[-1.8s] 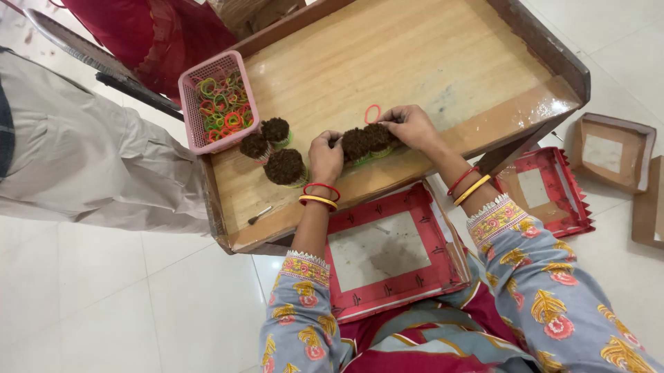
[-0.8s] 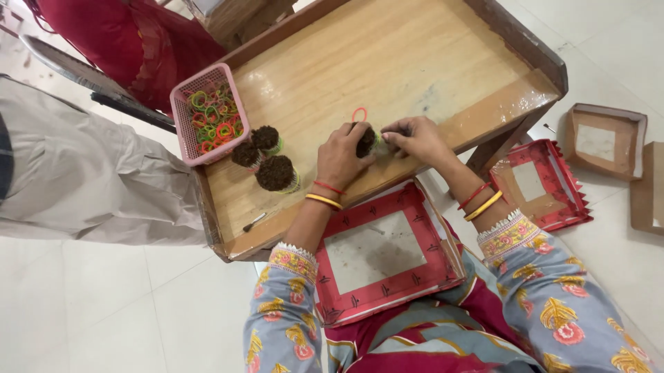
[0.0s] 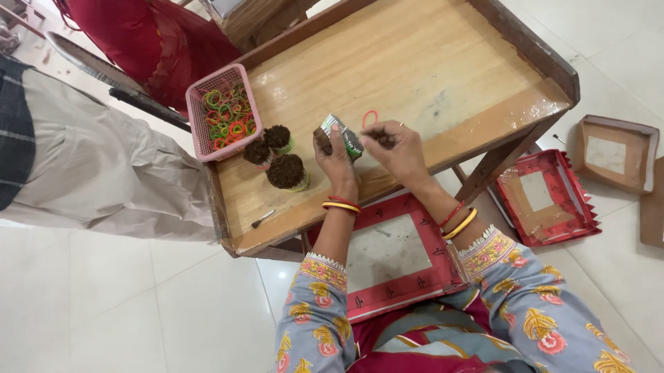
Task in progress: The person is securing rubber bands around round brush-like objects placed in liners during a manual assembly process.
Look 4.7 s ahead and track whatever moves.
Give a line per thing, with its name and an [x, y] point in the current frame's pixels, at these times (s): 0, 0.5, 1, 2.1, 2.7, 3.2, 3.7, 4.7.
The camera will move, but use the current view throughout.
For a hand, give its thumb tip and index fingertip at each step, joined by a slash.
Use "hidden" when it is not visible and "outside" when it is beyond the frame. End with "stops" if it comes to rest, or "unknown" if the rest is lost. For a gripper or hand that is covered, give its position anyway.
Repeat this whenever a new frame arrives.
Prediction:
brown stick bundle in striped liner: [337, 139] [334, 139] [353, 138] [356, 136] [337, 151] [340, 135] stops
brown stick bundle in striped liner: [286, 172] [286, 172] [286, 172] [286, 172] [304, 171] [295, 161] stops
small stick bundle in green-banded liner: [277, 138] [277, 138] [277, 138] [277, 138] [277, 138] [277, 138] [275, 139] [291, 185]
green rubber band: hidden [346, 135] [385, 106] [395, 125] hidden hidden hidden hidden
left hand: [333, 127]/[330, 125] [323, 129]/[328, 127] [365, 146]/[354, 125] [378, 141]/[366, 128] [327, 175]/[293, 152] [284, 146]/[254, 124] [290, 146]/[269, 123] [306, 149]/[295, 129]
right hand: [364, 139]/[365, 132] [356, 136]/[356, 137] [389, 114]/[383, 101] [399, 123]/[393, 100] [355, 167]/[352, 129] [385, 128]/[393, 96] [388, 125]/[389, 101] [376, 119]/[362, 110]

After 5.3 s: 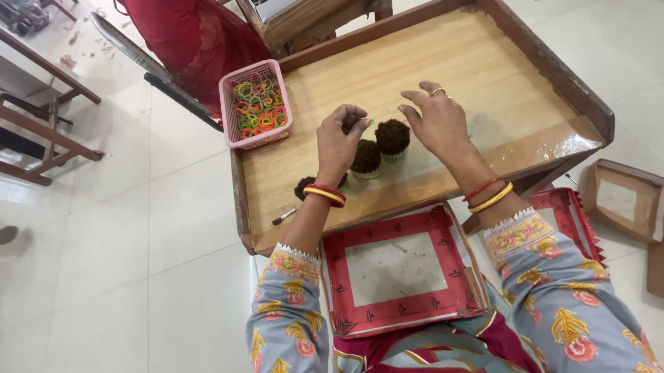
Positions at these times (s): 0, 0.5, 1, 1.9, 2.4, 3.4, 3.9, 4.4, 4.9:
small stick bundle in green-banded liner: [340, 179] [340, 179] [340, 179] [341, 171] [341, 171] [345, 171] [343, 169] [327, 156] [320, 161]
small stick bundle in pink-banded liner: [306, 189] [306, 189] [306, 189] [316, 176] [319, 175] [335, 174] [340, 171] [340, 169] [334, 169]
green rubber band: [369, 122] [350, 130] [337, 179] [337, 186] [341, 189] [345, 170] [348, 158] [322, 146] hidden
left hand: [366, 122]/[362, 118] [345, 125]/[342, 121] [314, 183]/[314, 188] [306, 169]/[306, 174] [310, 175]/[309, 175] [348, 185]/[348, 157] [353, 173]/[337, 154] [318, 156]/[322, 148] [309, 160]/[313, 157]
right hand: [402, 107]/[405, 92] [392, 106]/[391, 100] [363, 149]/[362, 155] [347, 150]/[349, 149] [345, 154]/[345, 153] [355, 159]/[344, 153] [359, 161]/[355, 164] [370, 146]/[368, 145] [344, 179]/[343, 169]

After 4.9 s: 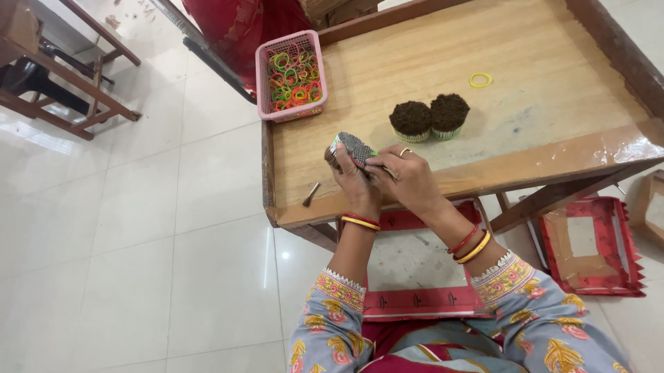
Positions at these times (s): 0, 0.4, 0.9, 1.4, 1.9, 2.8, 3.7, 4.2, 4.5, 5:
brown stick bundle in striped liner: [448, 116] [448, 116] [448, 116] [448, 116] [448, 116] [448, 116] [447, 149] [432, 150] [444, 142] [455, 144]
brown stick bundle in striped liner: [411, 120] [411, 120] [411, 120] [411, 120] [411, 120] [411, 120] [411, 120] [410, 108] [405, 126] [408, 146]
small stick bundle in green-banded liner: [348, 149] [360, 147] [377, 149] [385, 157] [386, 150] [354, 151] stops
red rubber band: [359, 163] [370, 149] [409, 146] [416, 125] hidden hidden [513, 83] stops
green rubber band: hidden hidden hidden hidden [521, 110] [500, 79] [512, 83] stops
left hand: [336, 147]/[340, 144] [341, 147]/[366, 143] [394, 155]/[374, 125] [402, 161]/[403, 128] [392, 160]/[382, 140] [378, 138]/[363, 98] [457, 164]/[451, 141] [417, 111]/[411, 80] [421, 130]/[406, 114] [428, 142]/[412, 107]
right hand: [371, 170]/[371, 159] [374, 144]/[373, 147] [415, 140]/[407, 135] [437, 132]/[422, 120] [492, 126]/[497, 113] [488, 95]/[491, 85] [489, 117]/[493, 99] [420, 179]/[451, 110] [433, 167]/[463, 101] [445, 161]/[460, 103]

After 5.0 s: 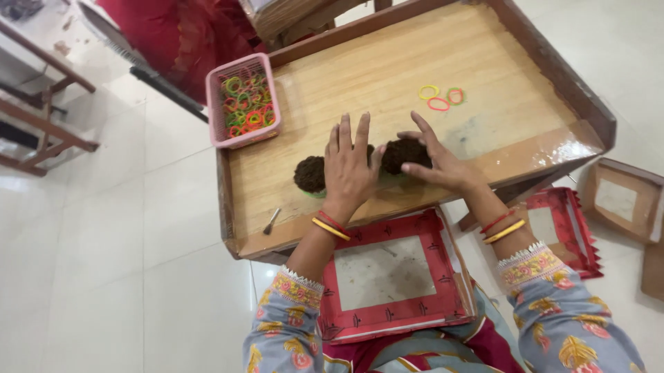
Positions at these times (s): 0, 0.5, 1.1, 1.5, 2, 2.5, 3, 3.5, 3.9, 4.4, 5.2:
small stick bundle in green-banded liner: [312, 174] [312, 174] [312, 174] [312, 174] [312, 174] [318, 170] [326, 172] stops
red rubber band: [439, 104] [427, 105] [389, 157] [415, 132] [390, 134] [366, 137] [345, 139] [348, 152] [350, 165] [348, 165] [353, 184]
left hand: [387, 152]/[368, 120] [368, 134]/[365, 112] [331, 161]/[337, 167] [348, 160]/[348, 146] [362, 172]/[360, 139] [331, 192]/[306, 150] [339, 137]/[343, 142] [346, 156]/[343, 155] [292, 172]/[299, 174] [298, 180]/[303, 182] [316, 160]/[319, 163]
right hand: [404, 169]/[413, 114] [433, 107]/[439, 106] [462, 121]/[457, 126] [422, 130]/[417, 131] [391, 159]/[387, 155] [376, 147]/[377, 142] [370, 131]/[361, 132] [366, 145]/[359, 138] [402, 146]/[400, 154] [400, 150]/[395, 155] [371, 141]/[373, 144]

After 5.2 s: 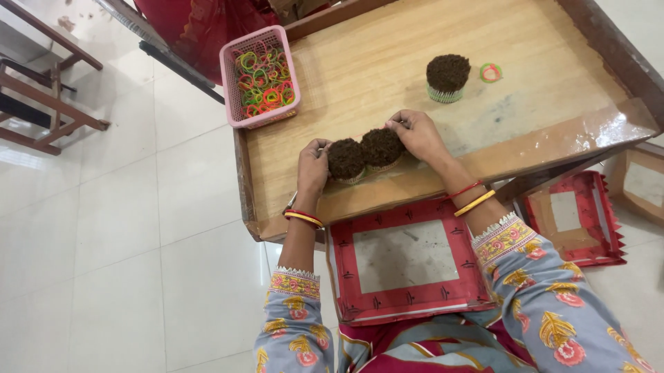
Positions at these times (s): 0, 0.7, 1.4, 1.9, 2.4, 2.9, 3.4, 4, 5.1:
small stick bundle in green-banded liner: [345, 160] [351, 157] [345, 153] [349, 150] [358, 152] [353, 153] [353, 153] [353, 151] [361, 151]
red rubber band: [491, 73] [491, 73] [491, 73] [491, 73] [491, 73] [405, 156] [384, 157] [362, 136] [375, 176]
left hand: [329, 143]/[333, 147] [323, 144]/[320, 132] [353, 183]/[320, 126] [359, 184]/[327, 131] [375, 175]/[349, 127] [410, 154]/[391, 122] [322, 155]/[332, 160] [329, 139]/[331, 145] [342, 140]/[342, 131]
right hand: [389, 123]/[390, 126] [413, 111]/[412, 107] [445, 110]/[446, 97] [392, 165]/[391, 134] [401, 159]/[399, 120] [418, 151]/[418, 149] [465, 105]/[460, 109] [397, 118]/[397, 123] [402, 163]/[398, 128]

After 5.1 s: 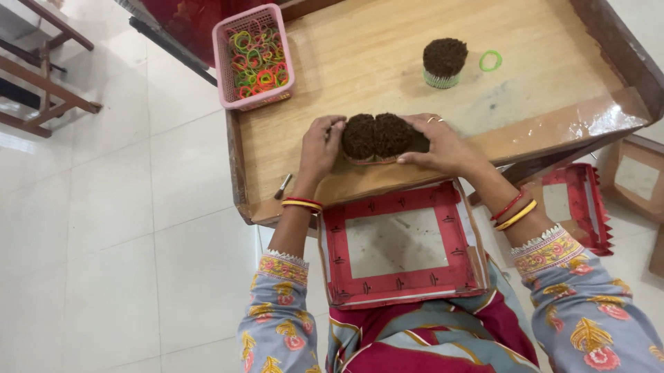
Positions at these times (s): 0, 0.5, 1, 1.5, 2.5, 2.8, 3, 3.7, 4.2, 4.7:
brown stick bundle in striped liner: [392, 137] [395, 139] [395, 123] [386, 125] [329, 110] [335, 109] [338, 108] [340, 105] [370, 122] [388, 130]
small stick bundle in green-banded liner: [360, 138] [375, 132] hidden hidden [360, 134] [362, 138] [364, 134] [350, 140] [352, 134] hidden
red rubber band: [373, 162] [389, 142] [408, 119] [393, 106] [344, 132] [349, 133] [351, 138] [354, 124] hidden hidden
green rubber band: hidden hidden hidden hidden [344, 119] [345, 124] [346, 119] [437, 90] [387, 115] [419, 155]
yellow rubber band: hidden hidden hidden hidden hidden hidden hidden [412, 87] [371, 95] [417, 127]
left hand: [341, 127]/[342, 118] [397, 168]/[402, 117] [402, 147]/[394, 103] [398, 135]/[373, 101] [324, 116]/[337, 103] [332, 116]/[338, 103] [329, 117]/[351, 104] [351, 110]/[334, 90] [330, 126]/[324, 111] [382, 112]/[382, 91]
right hand: [401, 150]/[398, 115] [416, 132]/[411, 105] [417, 127]/[412, 124] [404, 123]/[407, 122] [362, 148]/[366, 132] [356, 125]/[358, 107] [368, 87]/[366, 89] [427, 78]/[422, 69] [392, 93]/[376, 84] [426, 134]/[423, 114]

